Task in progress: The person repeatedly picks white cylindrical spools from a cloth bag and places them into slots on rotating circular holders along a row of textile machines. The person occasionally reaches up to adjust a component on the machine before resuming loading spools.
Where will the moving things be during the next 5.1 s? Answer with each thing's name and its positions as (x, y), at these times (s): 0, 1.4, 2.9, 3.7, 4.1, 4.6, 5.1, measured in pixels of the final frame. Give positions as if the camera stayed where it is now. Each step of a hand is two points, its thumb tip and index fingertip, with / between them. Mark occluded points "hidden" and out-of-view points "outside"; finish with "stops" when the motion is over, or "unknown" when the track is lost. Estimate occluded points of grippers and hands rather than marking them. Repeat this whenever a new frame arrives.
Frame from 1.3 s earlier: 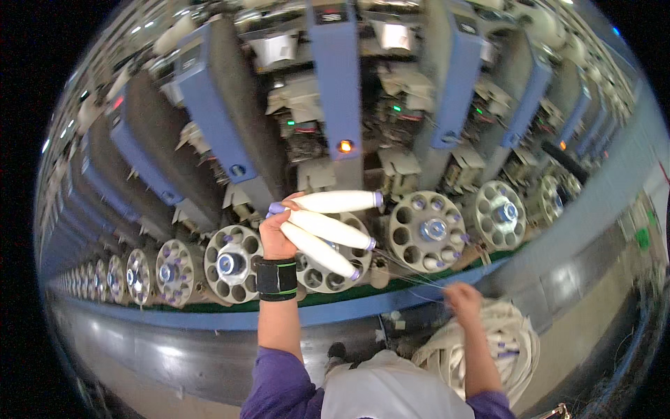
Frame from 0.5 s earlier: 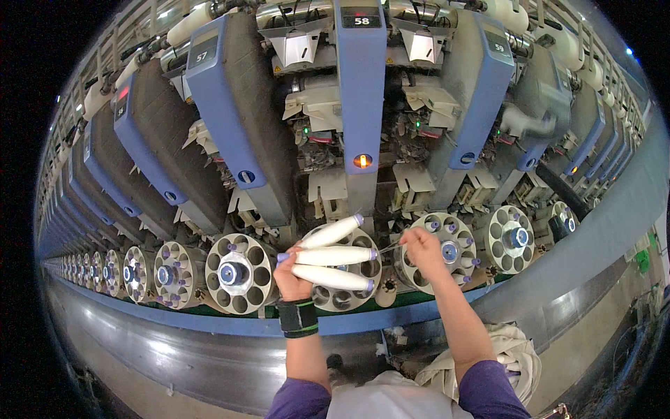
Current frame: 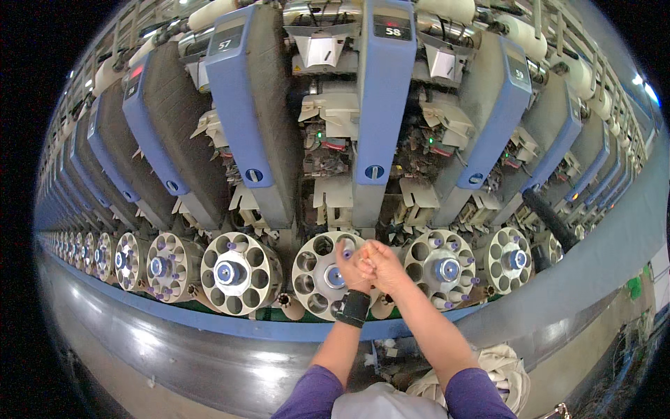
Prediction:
left hand: (364, 250)/(364, 250) (307, 305)/(311, 303) (295, 259)/(299, 257) (450, 396)/(453, 394) (448, 410)/(448, 409) outside (451, 389)/(451, 390)
right hand: (367, 241)/(365, 253) (384, 220)/(382, 210) (338, 286)/(338, 287) (385, 405)/(380, 398) (455, 406)/(467, 405) (454, 406)/(462, 402) (510, 385)/(508, 380)

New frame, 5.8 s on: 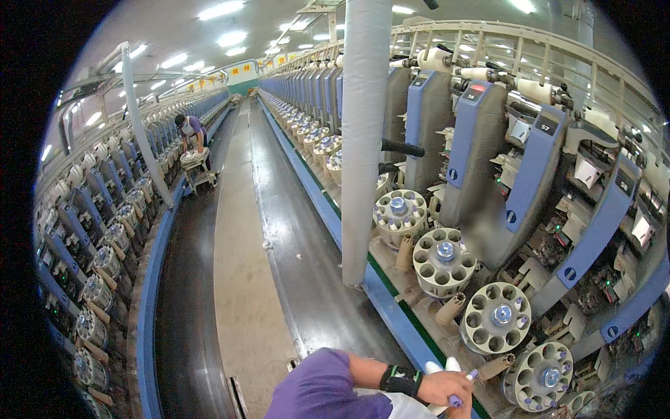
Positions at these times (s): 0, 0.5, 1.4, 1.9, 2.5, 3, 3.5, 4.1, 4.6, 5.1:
bunch of three white spools: (448, 379) (443, 334) (503, 297) (477, 276) (465, 250) (458, 257) (467, 259) stops
left hand: (450, 408)/(462, 404) (460, 320)/(463, 322) (504, 256)/(508, 265) (471, 241)/(476, 248) (458, 222)/(465, 224) (462, 248)/(462, 244) (442, 200)/(440, 208) (450, 243)/(453, 245) outside outside
right hand: (465, 384)/(456, 379) (467, 336)/(472, 326) (476, 321)/(465, 322) unknown

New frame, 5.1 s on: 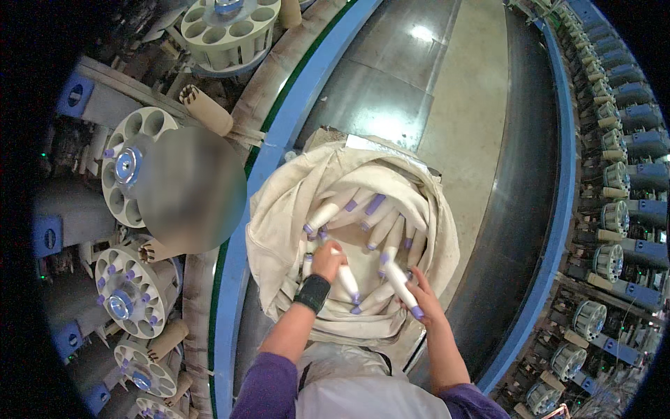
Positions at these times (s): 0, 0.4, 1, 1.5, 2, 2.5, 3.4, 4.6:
bunch of three white spools: (347, 279) (371, 266) (261, 329) (166, 397) (158, 384) (149, 388) (143, 390) (132, 385)
left hand: (346, 262)/(339, 247) (368, 272)/(363, 258) (238, 314)/(242, 297) (153, 406)/(147, 395) (131, 385)/(130, 377) (136, 392)/(128, 380) (135, 399)/(128, 391) (127, 400)/(121, 390)
right hand: (407, 285)/(408, 271) (373, 246)/(372, 244) (329, 239)/(330, 221) (214, 374)/(217, 365) (188, 387)/(202, 389) (180, 393)/(199, 394) (439, 155)/(424, 149) (133, 378)/(151, 392)

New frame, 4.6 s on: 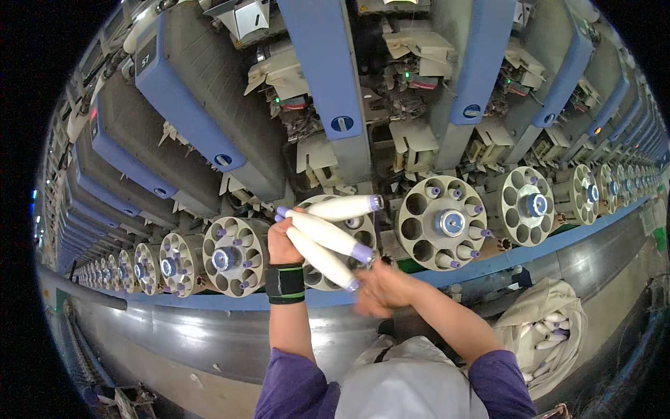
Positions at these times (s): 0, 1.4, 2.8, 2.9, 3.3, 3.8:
bunch of three white spools: (329, 235) (365, 254) hidden hidden hidden hidden
bunch of three white spools: hidden hidden (560, 311) (565, 293) (572, 225) (581, 175)
left hand: (287, 223)/(298, 212) (298, 217)/(301, 221) (566, 294)/(565, 296) (571, 275)/(573, 277) (566, 196)/(568, 199) (576, 143)/(578, 146)
right hand: (381, 250)/(352, 271) (401, 244)/(400, 239) (552, 332)/(566, 308) (563, 312)/(573, 287) (581, 257)/(574, 259) (582, 253)/(573, 262)

